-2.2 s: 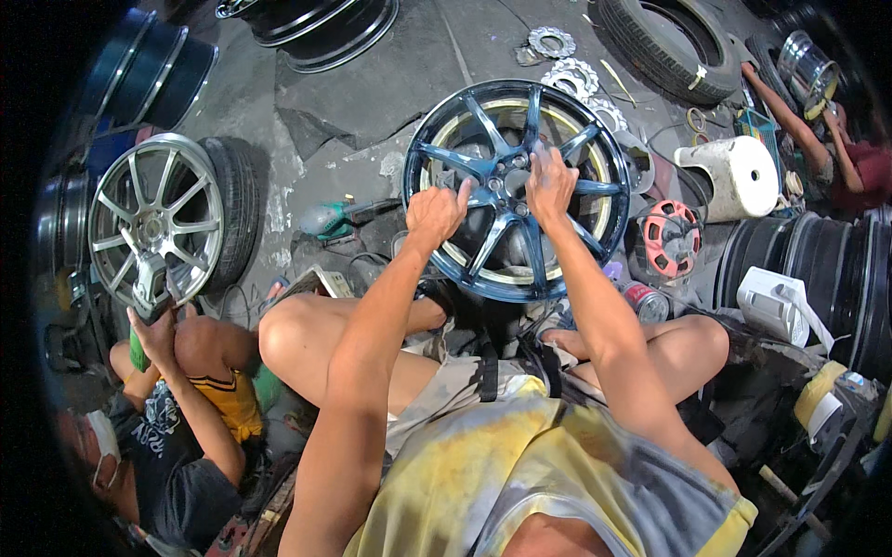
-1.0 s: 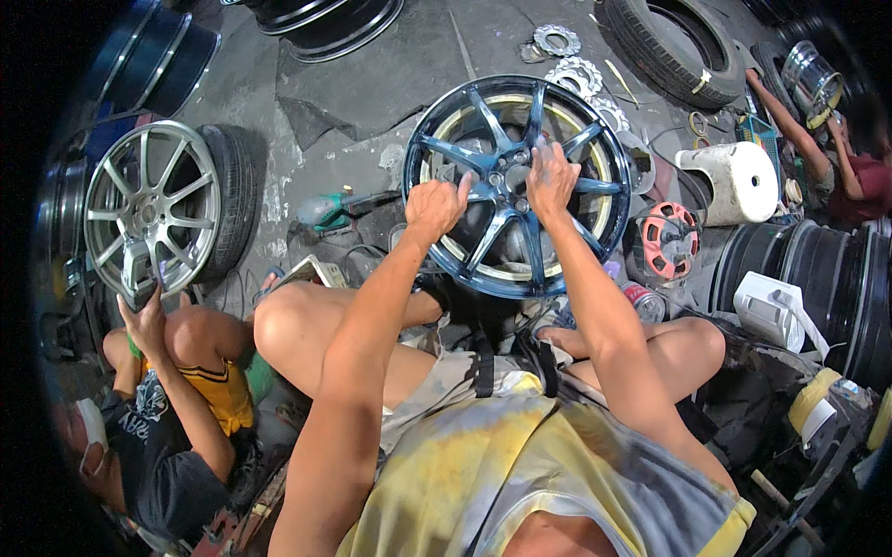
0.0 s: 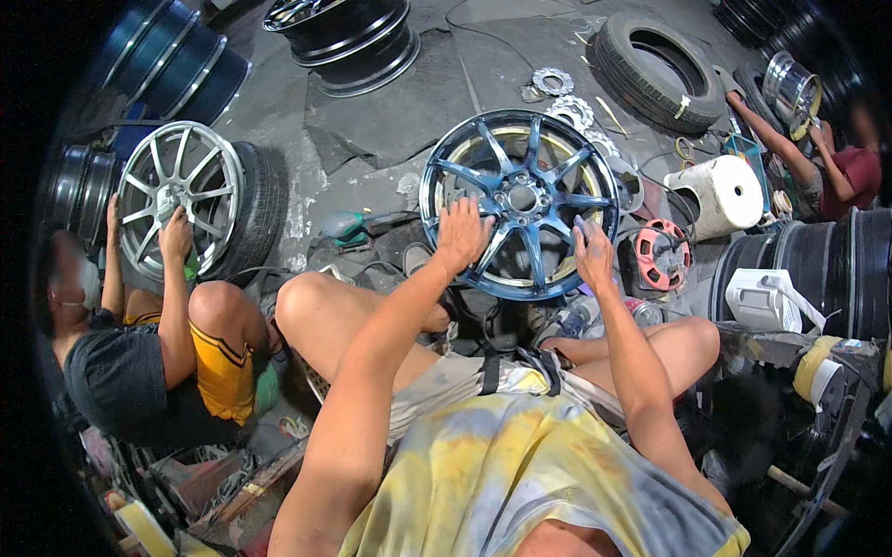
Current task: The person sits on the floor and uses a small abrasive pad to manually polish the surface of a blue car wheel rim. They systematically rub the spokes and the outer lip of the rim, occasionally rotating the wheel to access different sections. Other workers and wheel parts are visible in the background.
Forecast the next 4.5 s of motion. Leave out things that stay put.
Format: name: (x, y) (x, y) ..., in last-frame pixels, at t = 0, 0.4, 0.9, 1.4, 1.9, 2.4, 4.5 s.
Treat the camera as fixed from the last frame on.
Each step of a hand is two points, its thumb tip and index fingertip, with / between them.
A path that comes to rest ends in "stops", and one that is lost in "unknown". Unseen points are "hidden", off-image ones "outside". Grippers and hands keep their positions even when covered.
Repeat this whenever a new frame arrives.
left hand: (492, 219)/(472, 198) (538, 252)/(518, 227) (449, 202)/(425, 195) (199, 42)/(180, 52) (500, 237)/(483, 196) (539, 277)/(522, 222) (431, 272)/(429, 242)

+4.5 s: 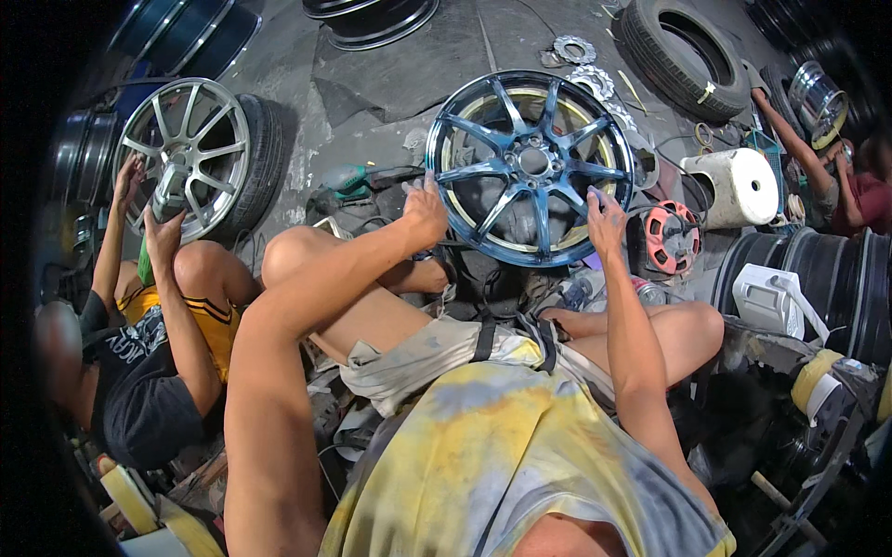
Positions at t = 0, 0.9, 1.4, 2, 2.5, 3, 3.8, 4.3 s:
small purple abrasive pad: (595, 194) (595, 194) (596, 196) (603, 226) (630, 188) (579, 176) (465, 207) (467, 203)
left hand: (430, 231)/(431, 200) (459, 191)/(448, 200) (462, 159)/(466, 168) (431, 153)/(424, 165) (453, 186)/(448, 187) (453, 193)/(445, 198) (368, 82)/(358, 99) (380, 71)/(372, 86)
right hand: (593, 193)/(592, 190) (592, 192)/(592, 190) (599, 196)/(596, 199) (614, 214)/(607, 218) (638, 183)/(629, 189) (573, 178)/(576, 178) (491, 229)/(468, 204) (495, 225)/(472, 204)

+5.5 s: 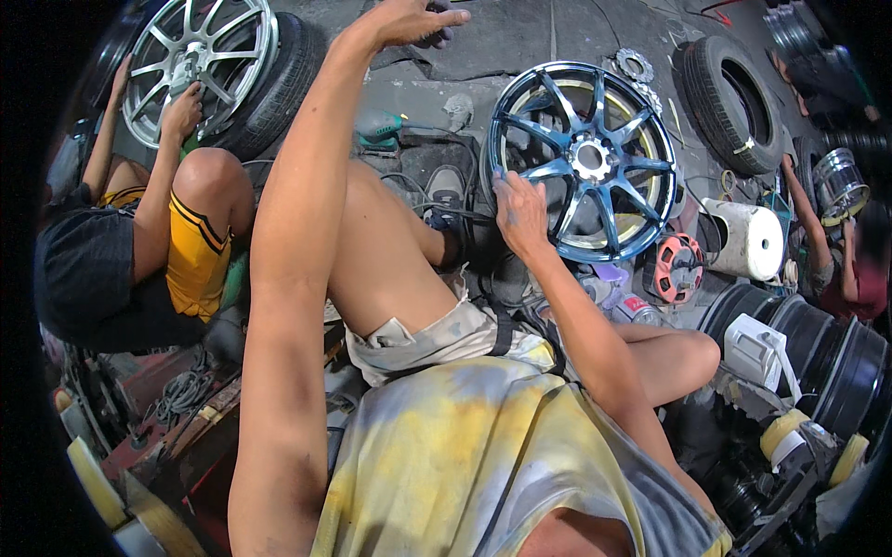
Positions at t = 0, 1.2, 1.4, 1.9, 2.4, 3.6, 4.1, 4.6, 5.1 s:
small purple abrasive pad: (499, 174) (500, 166) (500, 197) (493, 174) (499, 186) (606, 221) (609, 229) (628, 225) (657, 237)
left hand: (463, 19)/(443, 32) (466, 24)/(451, 22) outside outside outside (481, 188)/(490, 158) (518, 170)/(499, 123) (546, 169)/(538, 132) (550, 255)/(565, 210)
right hand: (506, 200)/(500, 180) (505, 200)/(500, 182) (511, 221)/(506, 199) (500, 205)/(495, 192) (503, 207)/(497, 191) (599, 230)/(606, 218) (603, 233)/(606, 228) (628, 227)/(628, 225) (656, 240)/(655, 239)

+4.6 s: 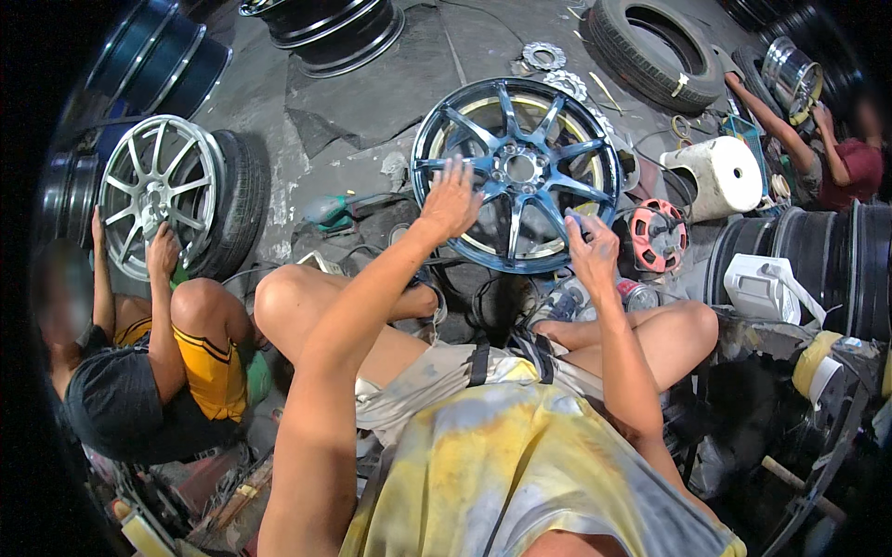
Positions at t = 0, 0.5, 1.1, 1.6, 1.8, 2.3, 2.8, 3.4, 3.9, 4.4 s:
small purple abrasive pad: (573, 217) (609, 217) (588, 241) (581, 243) (580, 248) (576, 257) (573, 260) (602, 205) (612, 218) (611, 222)
left hand: (483, 194)/(465, 162) (512, 273)/(513, 226) (462, 174)/(454, 159) (451, 176)/(440, 157) (453, 177)/(441, 155) (491, 166)/(461, 162) (496, 161)/(466, 167) (486, 182)/(462, 188) (169, 204)/(158, 192) (165, 239)/(162, 230)
right hand: (572, 220)/(574, 217) (607, 221)/(608, 219) (589, 239)/(593, 239) (578, 240)/(586, 244) (576, 246)/(585, 249) (566, 260)/(574, 260) (574, 247)/(567, 255) (595, 200)/(604, 207) (601, 213)/(612, 218) (600, 220)/(611, 224)

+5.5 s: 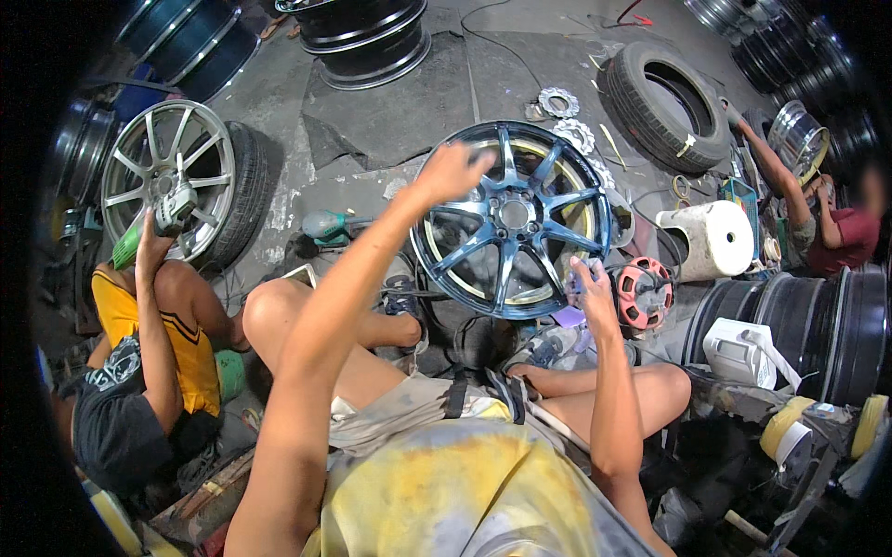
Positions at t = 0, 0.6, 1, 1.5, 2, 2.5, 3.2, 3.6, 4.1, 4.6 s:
small purple abrasive pad: (581, 273) (551, 227) (526, 225) (520, 202) stops
left hand: (497, 160)/(475, 166) (486, 202)/(447, 210) (486, 203)/(447, 211) (488, 204)/(449, 212) (489, 204)/(450, 212) stops
right hand: (578, 260)/(579, 269) (567, 215)/(548, 225) (518, 226)/(525, 221) (510, 213)/(511, 207) stops

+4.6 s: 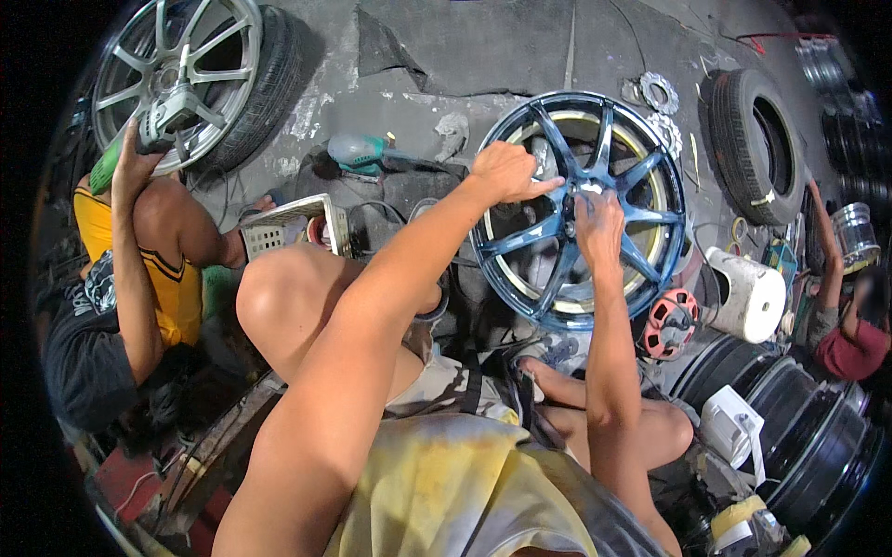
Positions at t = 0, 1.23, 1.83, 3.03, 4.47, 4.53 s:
small purple abrasive pad: (592, 196) (588, 195) (585, 207) (602, 250) (622, 254) (622, 253)
left hand: (560, 188)/(513, 180) (561, 187)/(510, 180) (558, 184)/(505, 175) (560, 169)/(519, 164) outside/(663, 556) outside/(663, 548)
right hand: (583, 197)/(584, 191) (581, 200)/(583, 200) (576, 199)/(578, 195) (593, 245)/(595, 249) (624, 248)/(628, 253) (623, 247)/(627, 252)

